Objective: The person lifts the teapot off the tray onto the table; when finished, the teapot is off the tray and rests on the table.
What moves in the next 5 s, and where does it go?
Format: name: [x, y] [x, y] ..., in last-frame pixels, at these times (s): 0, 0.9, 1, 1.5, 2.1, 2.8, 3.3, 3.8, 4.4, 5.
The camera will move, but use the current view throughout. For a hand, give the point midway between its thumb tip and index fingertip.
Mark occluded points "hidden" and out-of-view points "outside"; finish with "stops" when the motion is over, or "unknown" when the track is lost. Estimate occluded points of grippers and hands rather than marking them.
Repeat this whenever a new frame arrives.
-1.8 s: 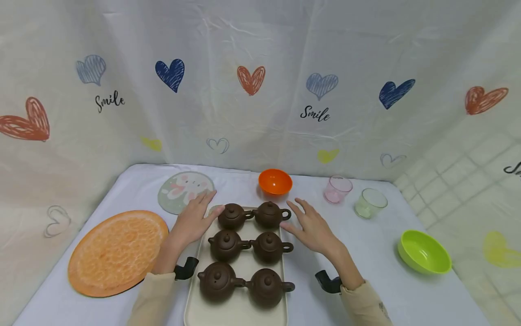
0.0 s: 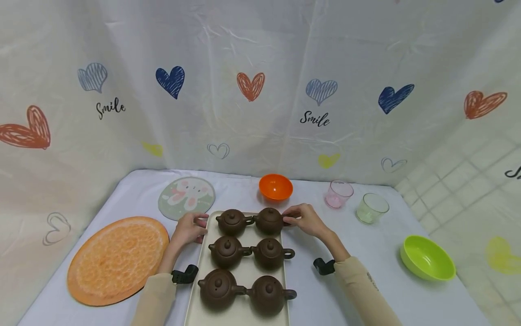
small brown clay teapot: [269, 220] [270, 221] [271, 219] [296, 218] [328, 222] [343, 227] stops
right hand: [289, 219] [291, 220] [293, 219] [319, 219] [352, 224] [367, 229] [368, 231] [367, 227] [338, 205] [283, 212]

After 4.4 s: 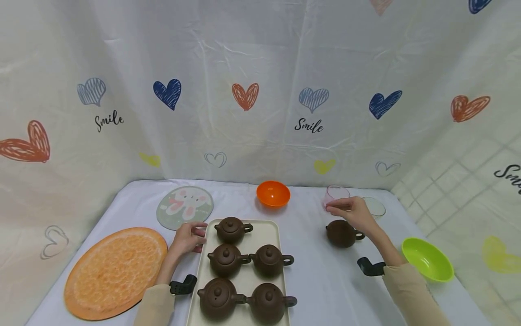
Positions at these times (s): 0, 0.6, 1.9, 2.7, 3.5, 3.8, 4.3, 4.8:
small brown clay teapot: [230, 230] [230, 230] [230, 231] [229, 230] [239, 225] [261, 219] [287, 223] [297, 226]
right hand: [335, 209] [281, 217] [249, 228] [250, 229] [261, 224] [282, 218] [309, 223] [319, 226]

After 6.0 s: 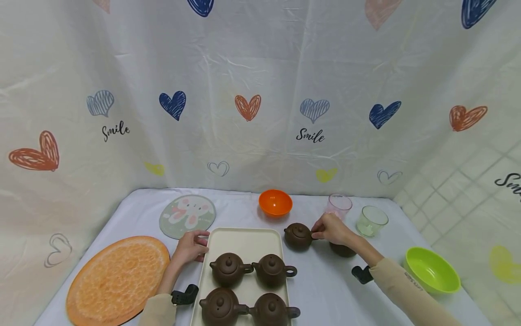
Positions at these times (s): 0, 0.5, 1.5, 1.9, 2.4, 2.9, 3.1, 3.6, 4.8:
round brown clay teapot: [270, 271] [270, 271] [270, 271] [271, 270] [271, 270] [272, 269] [275, 264] [300, 258] [349, 268]
right hand: [319, 235] [317, 226] [294, 269] [293, 271] [291, 271] [292, 269] [298, 264] [324, 257] [373, 268]

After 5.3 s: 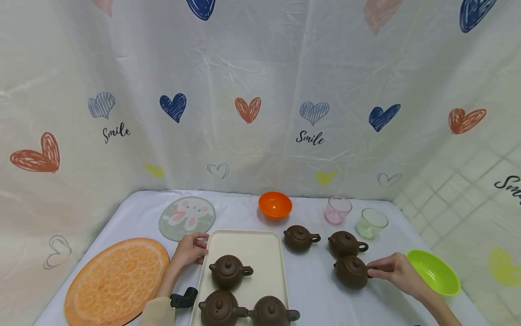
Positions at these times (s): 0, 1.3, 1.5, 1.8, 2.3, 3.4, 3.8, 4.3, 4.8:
round brown clay teapot: [227, 271] [227, 271] [227, 271] [227, 271] [227, 271] [227, 271] [227, 271] [232, 271] [255, 265]
right hand: [375, 272] [371, 259] [358, 251] [321, 244] [266, 250] [248, 272] [249, 271] [253, 270] [277, 264]

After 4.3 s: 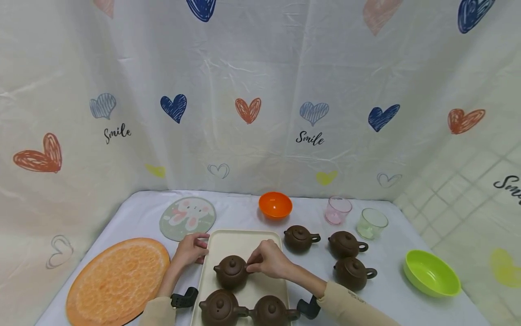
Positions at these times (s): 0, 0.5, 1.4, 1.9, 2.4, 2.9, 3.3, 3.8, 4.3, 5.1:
round brown clay teapot: [232, 271] [255, 265] [296, 261] [299, 264] stops
right hand: [254, 270] [277, 263] [319, 260] [321, 262] [322, 264] [322, 264] [320, 255] [308, 265] [296, 297] [296, 317]

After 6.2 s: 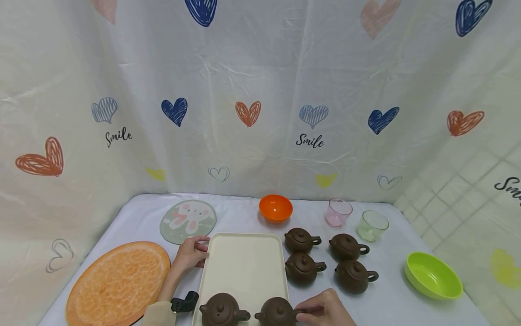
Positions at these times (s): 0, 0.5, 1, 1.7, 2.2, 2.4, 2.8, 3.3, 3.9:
wide brown clay teapot: [277, 314] [298, 313] [328, 314] [354, 315] [361, 314] [365, 313] [367, 313] stops
right hand: [303, 315] [325, 311] [355, 313] [380, 317] [390, 317] [391, 314] [395, 313] [390, 299] [312, 289]

